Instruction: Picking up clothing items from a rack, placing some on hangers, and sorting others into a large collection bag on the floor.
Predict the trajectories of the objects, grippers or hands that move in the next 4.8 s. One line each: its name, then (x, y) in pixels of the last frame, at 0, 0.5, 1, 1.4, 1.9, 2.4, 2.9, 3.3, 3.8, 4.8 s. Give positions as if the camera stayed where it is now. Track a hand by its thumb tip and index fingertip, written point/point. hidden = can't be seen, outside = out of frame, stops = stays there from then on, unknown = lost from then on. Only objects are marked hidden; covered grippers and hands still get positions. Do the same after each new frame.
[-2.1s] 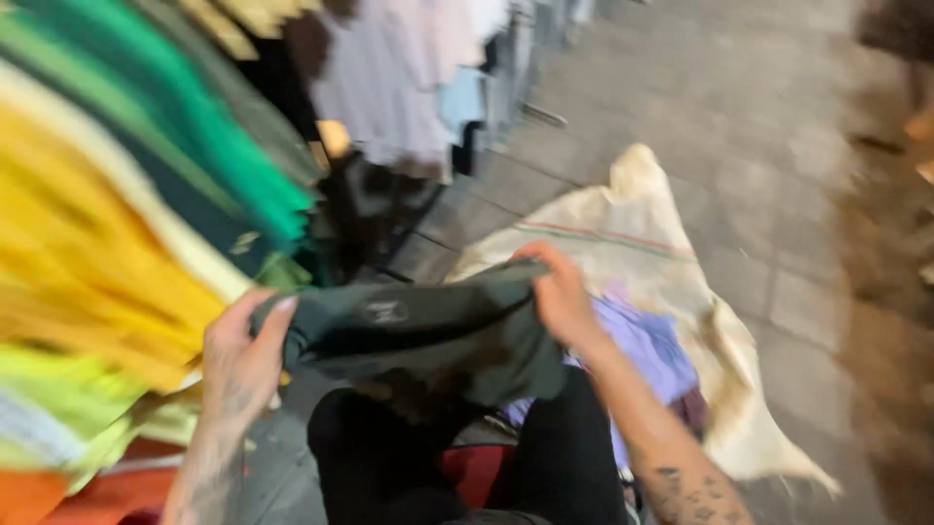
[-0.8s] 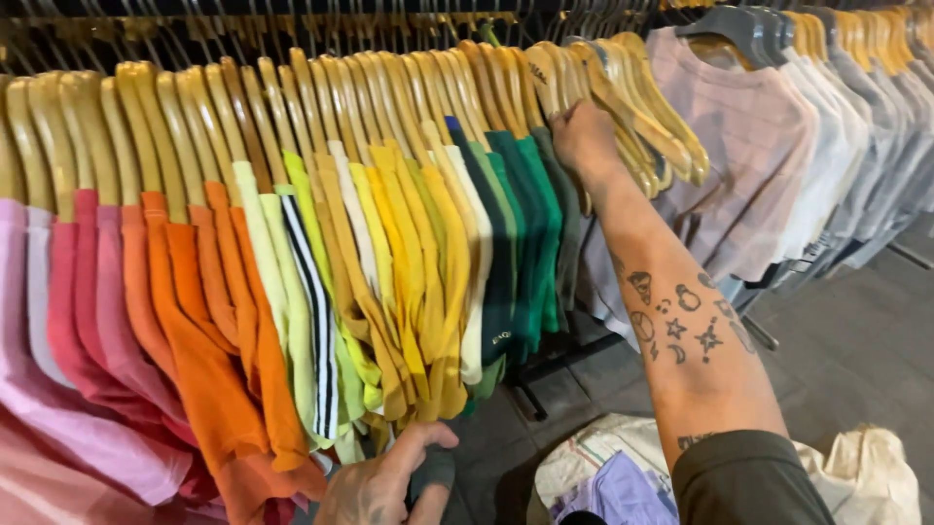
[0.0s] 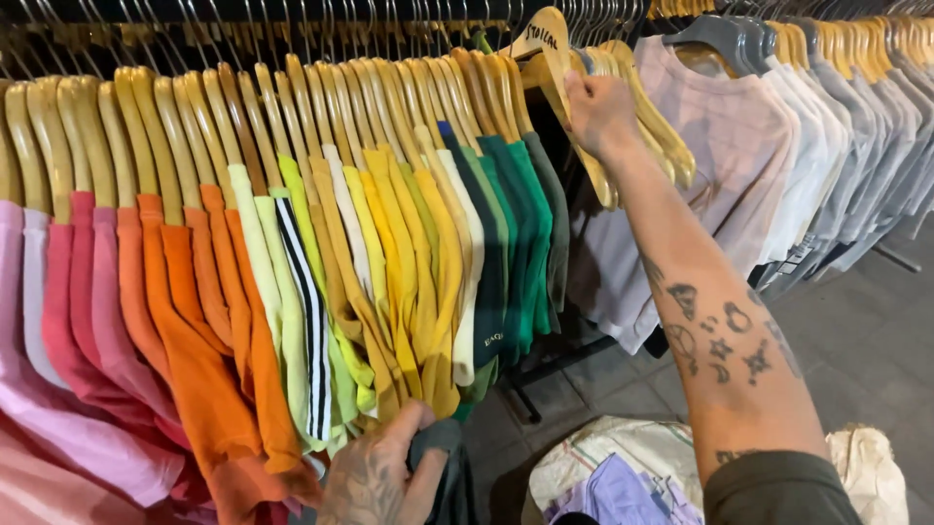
dark green T-shirt: (442, 467) (456, 468) (509, 460) (549, 465) (531, 487) (464, 432) (519, 428) (564, 430) (592, 457) (679, 441)
wooden hanger with black lettering: (555, 51) (667, 253) (730, 394) (733, 366) (637, 390) (502, 357) (528, 355) (641, 315) (733, 296) (683, 270)
left hand: (442, 429)/(431, 436) (493, 354)/(489, 350) (573, 332)/(569, 348) (585, 414)/(589, 362) (601, 401)/(615, 377) (492, 335)/(484, 338) (518, 342)/(501, 332) (534, 358)/(505, 378) (533, 365)/(527, 316) (611, 307)/(602, 300)
right hand: (569, 76)/(590, 115) (661, 344)/(629, 335) (588, 375)/(612, 369) (592, 387)/(600, 378) (602, 401)/(588, 345) (570, 435)/(564, 432) (606, 413)/(626, 380) (644, 354)/(661, 318) (732, 286)/(717, 288) (777, 394)/(772, 389)

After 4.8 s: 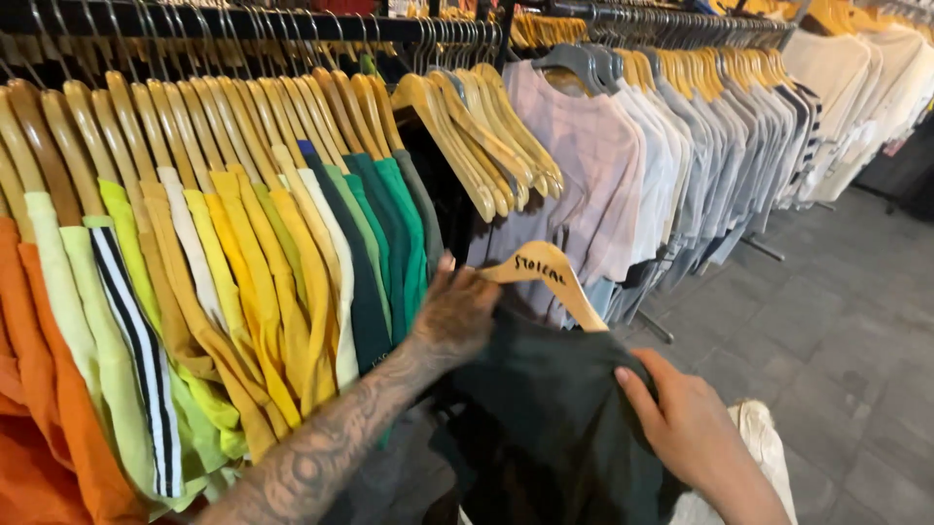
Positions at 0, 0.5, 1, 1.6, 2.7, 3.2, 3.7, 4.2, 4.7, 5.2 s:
dark green T-shirt: (555, 430) (491, 314) (444, 238) (416, 243) hidden hidden hidden hidden hidden hidden
wooden hanger with black lettering: (540, 268) (455, 125) (399, 96) (397, 101) hidden hidden hidden hidden hidden hidden
left hand: (492, 311)/(487, 305) (413, 292)/(416, 276) (432, 259)/(423, 261) (430, 283)/(415, 262) outside outside outside outside outside outside
right hand: (622, 372)/(624, 369) (526, 205)/(542, 208) (434, 160)/(450, 164) (426, 193)/(439, 165) outside outside outside outside outside outside

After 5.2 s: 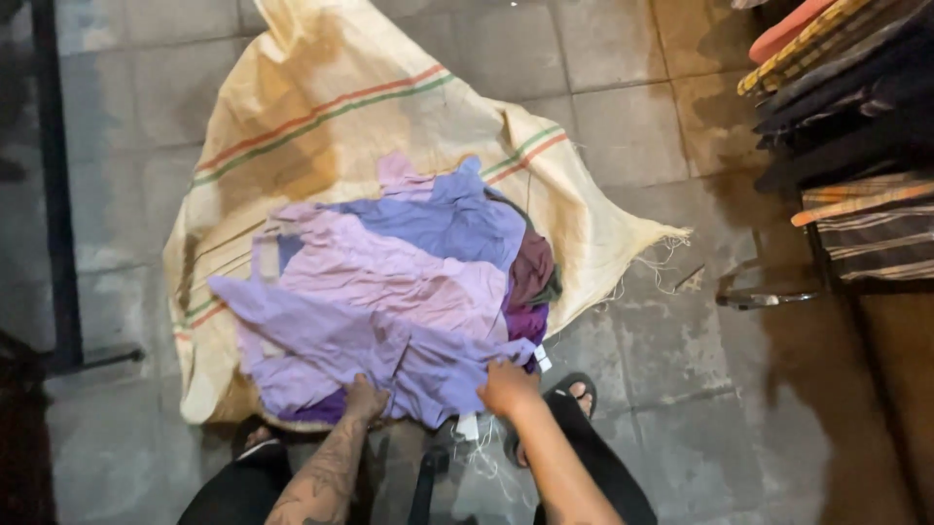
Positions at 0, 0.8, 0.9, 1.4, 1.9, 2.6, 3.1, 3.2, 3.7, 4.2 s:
lavender graphic T-shirt: (387, 350) (373, 350) (348, 340) outside hidden outside outside outside outside outside
left hand: (394, 389)/(365, 372) (294, 343)/(309, 352) (217, 384)/(247, 389) unknown
right hand: (473, 385)/(485, 368) (398, 432)/(406, 367) (367, 439)/(373, 364) outside unknown

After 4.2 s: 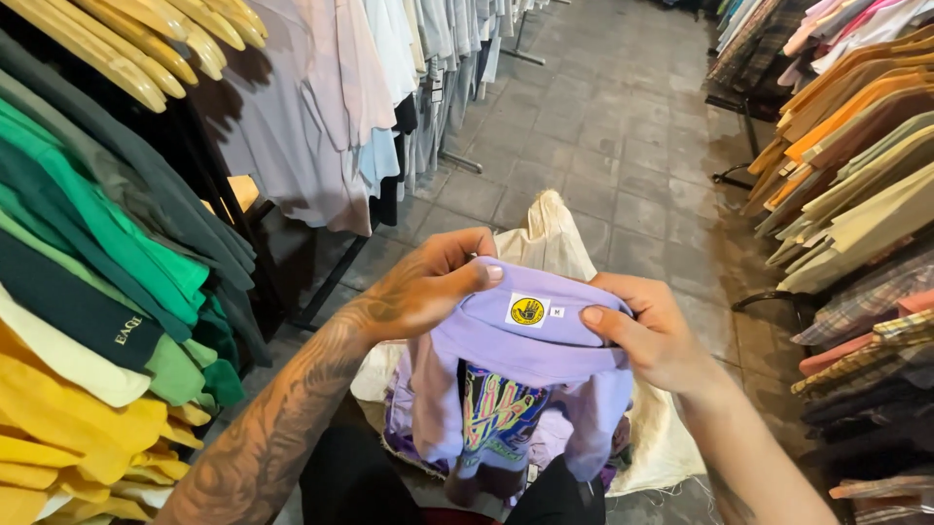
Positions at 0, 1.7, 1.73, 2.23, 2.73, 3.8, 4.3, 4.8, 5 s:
lavender graphic T-shirt: (518, 379) (490, 270) (482, 268) (488, 256) (400, 399) hidden hidden outside (179, 479)
wooden hanger with dark label: hidden hidden hidden hidden hidden outside outside (41, 25) (317, 198)
left hand: (494, 277)/(483, 285) outside outside (427, 132)/(403, 124) (458, 263)/(473, 166) unknown
right hand: (584, 317)/(578, 325) (563, 74)/outside (548, 79)/outside (623, 24)/(643, 53) (481, 263)/(480, 180) outside outside (112, 73)/(141, 54) (365, 229)/(353, 255)

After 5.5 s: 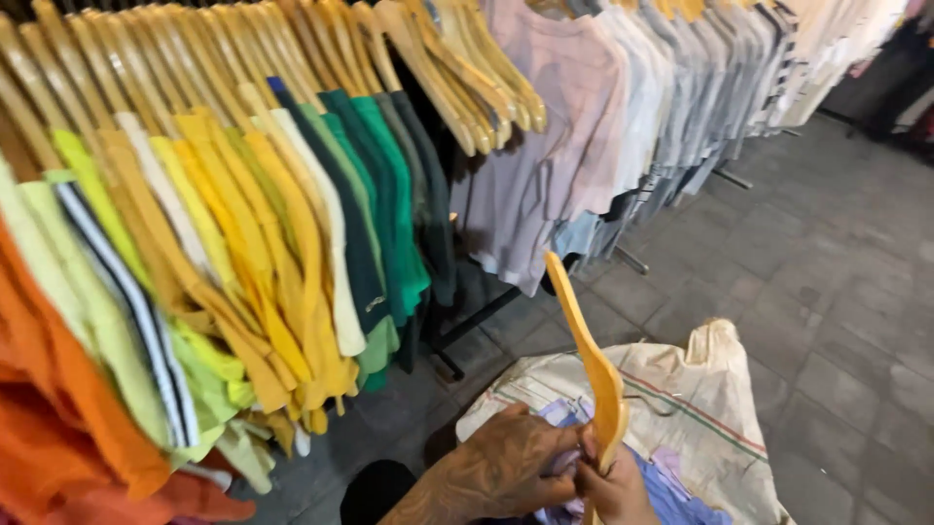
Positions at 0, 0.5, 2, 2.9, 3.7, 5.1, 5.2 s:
lavender graphic T-shirt: (555, 459) (607, 482) (628, 464) (588, 447) (461, 430) (553, 454) (566, 446)
wooden hanger with dark label: (604, 394) (917, 492) outside (751, 417) (567, 367) (654, 371) (680, 362)
left hand: (568, 478)/(584, 452) (618, 408)/(641, 400) (673, 376)/(678, 390) (674, 401)/(664, 391) (561, 330)/(550, 342) (552, 386)/(524, 380) (564, 384)/(537, 362)
right hand: (574, 462)/(595, 458) (821, 517)/(819, 493) outside (728, 423)/(695, 405) (571, 409)/(562, 387) (654, 395)/(670, 340) (689, 380)/(696, 344)

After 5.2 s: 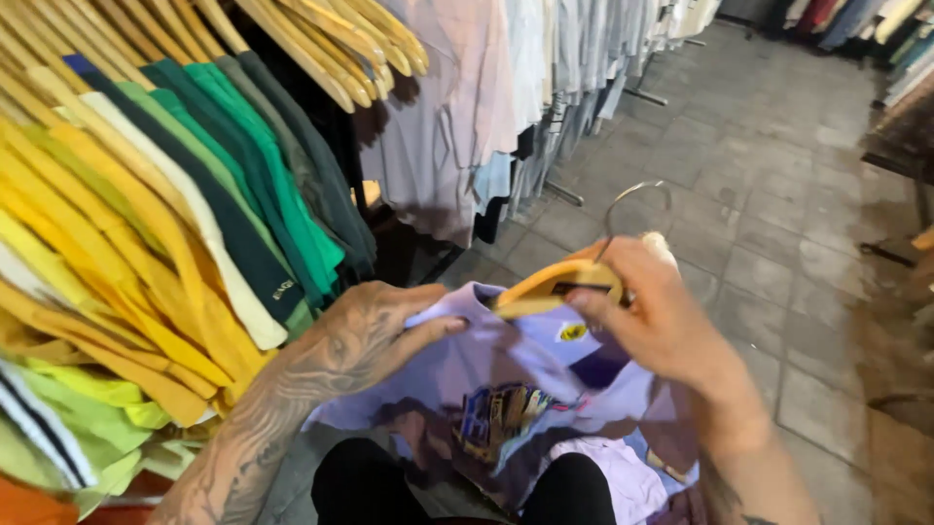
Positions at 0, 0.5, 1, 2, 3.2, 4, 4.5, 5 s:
lavender graphic T-shirt: (489, 386) (520, 392) (526, 390) (405, 258) (326, 158) (367, 290) hidden hidden
wooden hanger with dark label: (566, 284) (593, 238) (520, 290) (318, 62) (238, 13) hidden hidden hidden
left hand: (455, 331)/(429, 314) (496, 309)/(468, 325) (523, 359)/(522, 351) (288, 196)/(294, 181) (295, 213)/(294, 192) (589, 492)/(599, 467) (605, 496)/(617, 476) (584, 500)/(585, 490)
right hand: (574, 299)/(578, 264) (603, 257)/(643, 230) (505, 441)/(529, 396) (414, 162)/(442, 167) (345, 198)/(353, 178) (577, 514)/(584, 504) (649, 496)/(650, 488) (602, 500)/(609, 506)

